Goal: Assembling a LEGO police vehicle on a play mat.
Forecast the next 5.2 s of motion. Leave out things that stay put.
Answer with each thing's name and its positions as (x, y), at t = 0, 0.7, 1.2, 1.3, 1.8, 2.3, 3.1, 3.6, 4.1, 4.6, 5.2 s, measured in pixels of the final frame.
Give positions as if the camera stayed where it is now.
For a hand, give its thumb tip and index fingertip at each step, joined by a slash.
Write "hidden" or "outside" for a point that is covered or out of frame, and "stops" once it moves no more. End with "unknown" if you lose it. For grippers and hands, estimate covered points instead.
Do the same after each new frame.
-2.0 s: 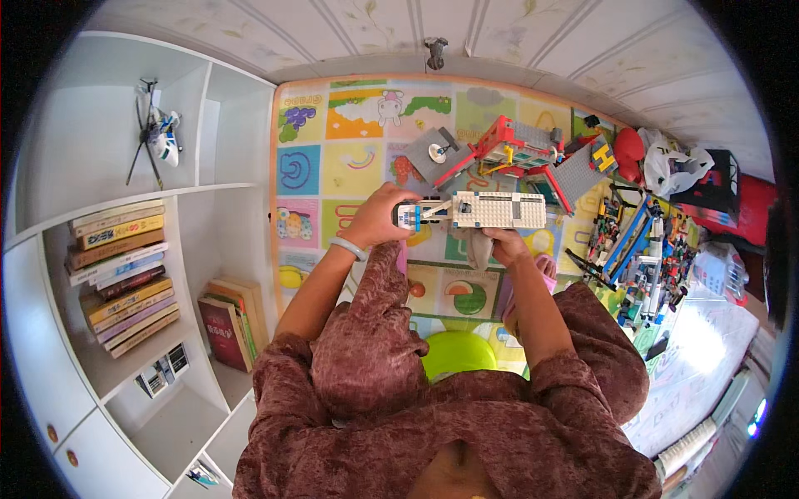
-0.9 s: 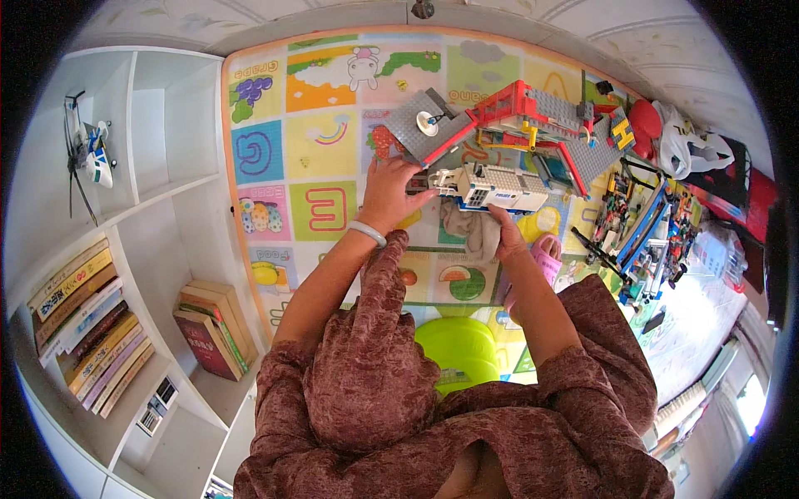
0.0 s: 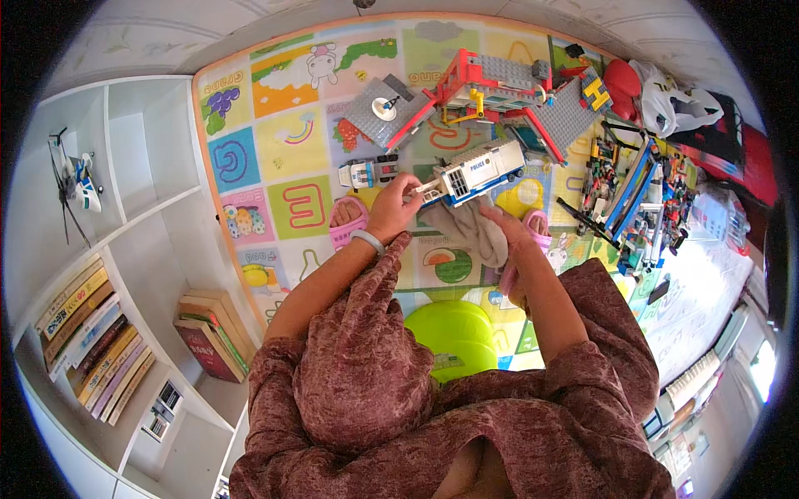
long white LEGO police trailer: (479, 172) (486, 197) stops
grey cleaning cloth: (472, 228) (469, 263) (490, 254) stops
small white LEGO hitch piece with striped edge: (429, 191) (431, 203) (425, 218) (427, 219) (419, 213) (426, 205) stops
left hand: (421, 195)/(417, 185) (414, 218)/(418, 208) (410, 224)/(415, 214) (410, 227)/(417, 217) (409, 214)/(406, 205) (420, 208)/(416, 200) (415, 207)/(411, 196) (425, 201)/(416, 191) (421, 205)/(421, 192) (423, 208)/(422, 189) (415, 201)/(416, 190)
right hand: (484, 206)/(474, 206) (460, 260)/(465, 240) (427, 233)/(422, 237) (435, 222)/(429, 224) (431, 219)/(429, 217) (435, 211)/(433, 219) (430, 207)/(429, 217) (433, 209)/(431, 213) stops

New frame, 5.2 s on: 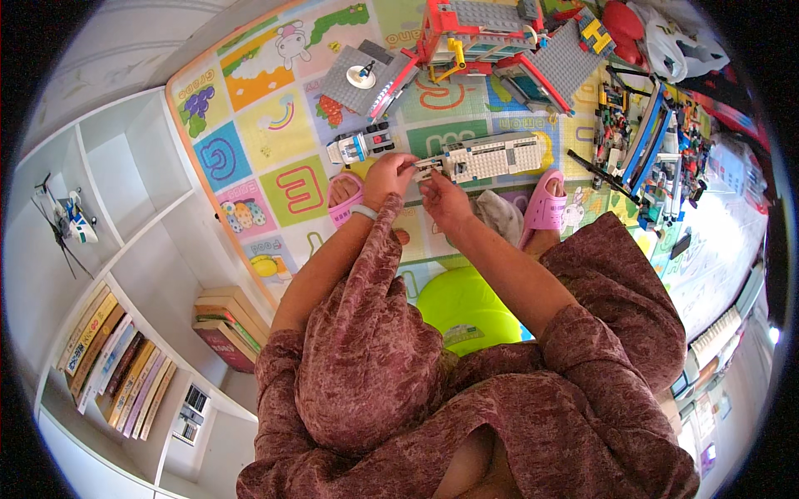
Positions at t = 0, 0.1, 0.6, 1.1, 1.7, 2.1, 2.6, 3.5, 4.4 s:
small white LEGO hitch piece with striped edge: (426, 166) (425, 167) (426, 167) (427, 167) (428, 167) (422, 178) (425, 193) (419, 179) (419, 167)
left hand: (414, 169)/(413, 157) (411, 168)/(410, 156) (412, 171)/(408, 161) (417, 181)/(413, 167) (420, 182)/(415, 159) (416, 186)/(416, 173) (414, 199)/(411, 192) (410, 184)/(414, 181) (410, 179)/(409, 176)
right hand: (434, 170)/(431, 175) (434, 170)/(430, 175) (437, 170)/(431, 174) (438, 172)/(429, 175) (439, 169)/(431, 174) (436, 176)/(431, 179) (432, 194)/(431, 195) (431, 183)/(425, 179) (432, 179)/(428, 172)

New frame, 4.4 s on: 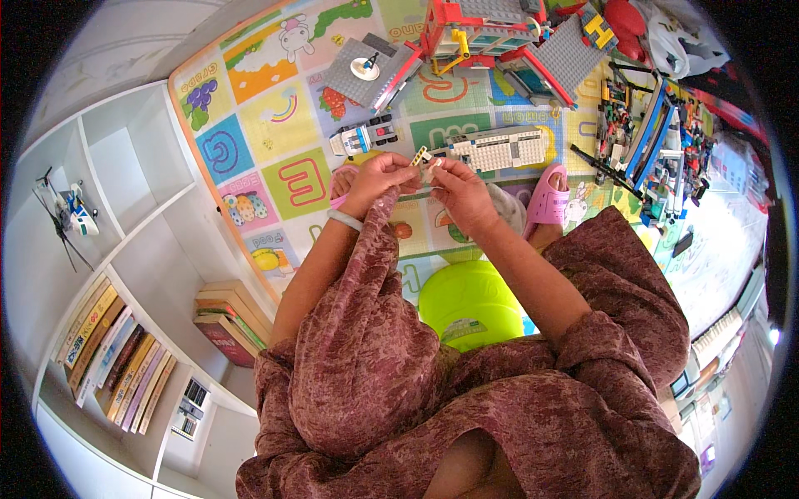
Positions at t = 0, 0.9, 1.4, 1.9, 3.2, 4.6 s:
small white LEGO hitch piece with striped edge: (422, 160) (416, 159) (417, 154) (414, 155) (400, 144) (400, 146)
tiny white LEGO brick: (436, 163) hidden hidden hidden (433, 140) (418, 153)
left hand: (413, 171)/(412, 169) (423, 176)/(427, 167) (420, 169)/(429, 160) (415, 170)/(429, 158) (399, 154)/(419, 147) (408, 159)/(418, 153)
right hand: (436, 172)/(431, 165) (431, 163)/(427, 154) (431, 158)/(425, 148) (425, 161)/(423, 151) (442, 146)/(439, 136) (420, 165)/(421, 150)

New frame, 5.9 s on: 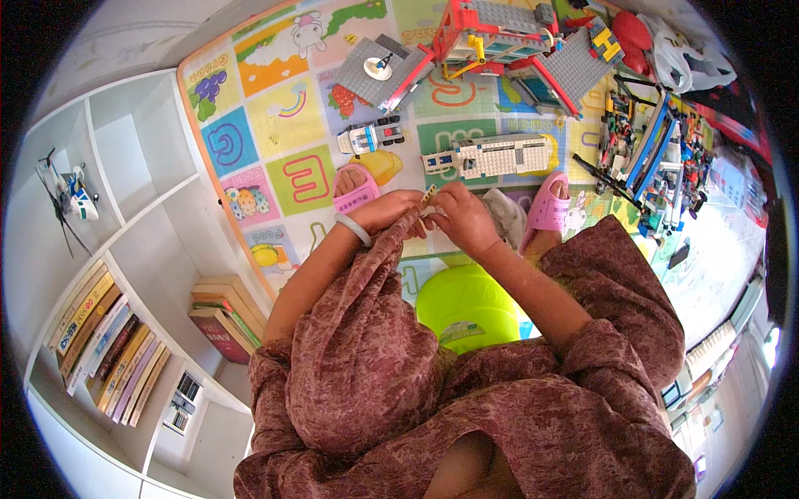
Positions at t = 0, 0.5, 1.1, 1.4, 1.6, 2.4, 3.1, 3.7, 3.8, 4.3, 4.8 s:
white and blue LEGO police truck cab: (370, 136) (370, 136) (370, 136) (375, 136) (383, 136) (428, 172) (399, 171) stops
small white LEGO hitch piece with striped edge: (428, 197) (425, 204) (436, 193) (437, 197) (444, 197) (446, 197) (444, 191) (445, 192) (439, 193) (445, 186) (439, 182)
left hand: (427, 207)/(432, 212) (426, 212)/(430, 215) (381, 155)/(359, 121) (372, 155)/(364, 116) (374, 153)/(370, 124) (415, 190)/(420, 159) (391, 186)/(392, 158) (402, 194)/(394, 149) (400, 194)/(392, 149) (397, 197)/(387, 151) (393, 198)/(384, 151)
right hand: (437, 217)/(434, 201) (432, 221)/(426, 197) (435, 204)/(443, 198) (436, 206)/(443, 203) (439, 209)/(447, 204) (444, 208)/(451, 206) (442, 200)/(447, 199) (450, 194)/(453, 192) (448, 195)/(455, 189) (440, 202)/(450, 190) (435, 190)/(437, 186)

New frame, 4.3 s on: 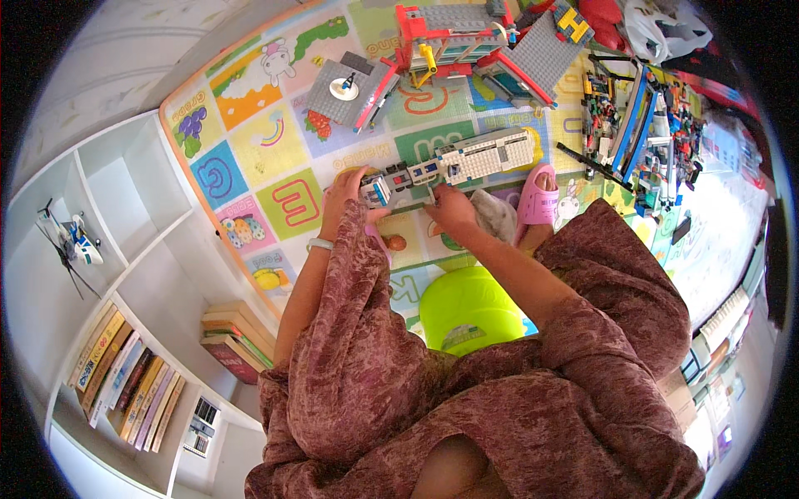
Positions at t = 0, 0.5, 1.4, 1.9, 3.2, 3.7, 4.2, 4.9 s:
white and blue LEGO police truck cab: (385, 186) (383, 186) (384, 187) (382, 187) (383, 187) (387, 186) (385, 187) (329, 184)
grey cleaning cloth: (494, 215) (494, 215) (494, 215) (494, 215) (494, 215) (486, 218) (489, 217) (468, 246)
small white LEGO hitch piece with striped edge: (432, 192) (423, 190) (424, 173) stops
left hand: (384, 210)/(367, 167) (380, 212)/(364, 167) (379, 212)/(361, 173) (374, 214)/(358, 176) (377, 213)/(360, 172) (386, 213)/(369, 161) (377, 205)/(372, 173) (329, 204)/(309, 182)
right hand: (428, 210)/(437, 196) (420, 199)/(422, 194) (429, 187)/(424, 195) (431, 180)/(428, 188) (442, 196)/(439, 196) (462, 232)/(465, 200) (473, 218)/(466, 195) (458, 237)/(452, 215)

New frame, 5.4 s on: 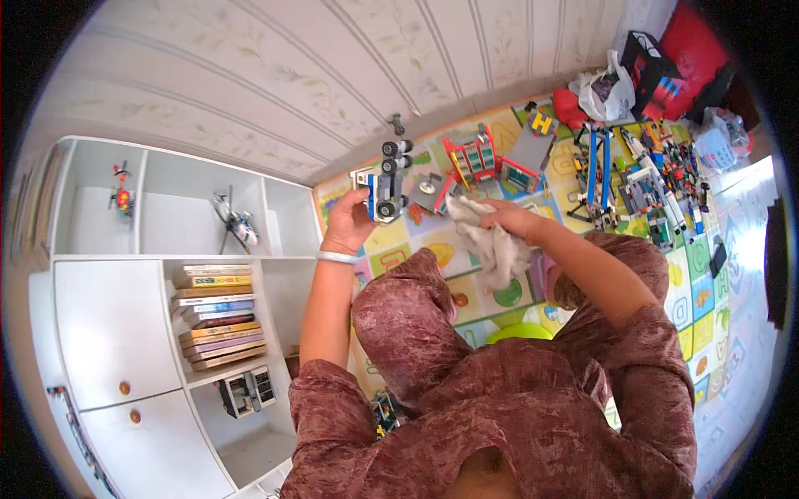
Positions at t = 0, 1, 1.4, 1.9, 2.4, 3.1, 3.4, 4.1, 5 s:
white and blue LEGO police truck cab: (383, 185) (453, 148) (440, 143) (461, 150) (462, 145) (453, 143) (471, 144) (482, 142) (505, 113)
grey cleaning cloth: (489, 243) (491, 122) (469, 174) (492, 148) (507, 143) (519, 167) (523, 174) (532, 172) (541, 161)
left hand: (362, 191)/(377, 178) (427, 135)/(459, 137) (417, 132)/(444, 130) (438, 136)/(463, 139) (441, 131)/(462, 135) (443, 138)/(450, 131) (475, 148)/(457, 127) (436, 127)/(469, 127) (451, 142)/(453, 116)
right hand: (479, 225)/(467, 214) (499, 122)/(496, 88) (484, 188)/(464, 164) (496, 151)/(485, 123) (506, 132)/(500, 108) (500, 140)/(501, 124) (499, 122)/(501, 130) (512, 117)/(505, 128) (530, 96)/(512, 106)

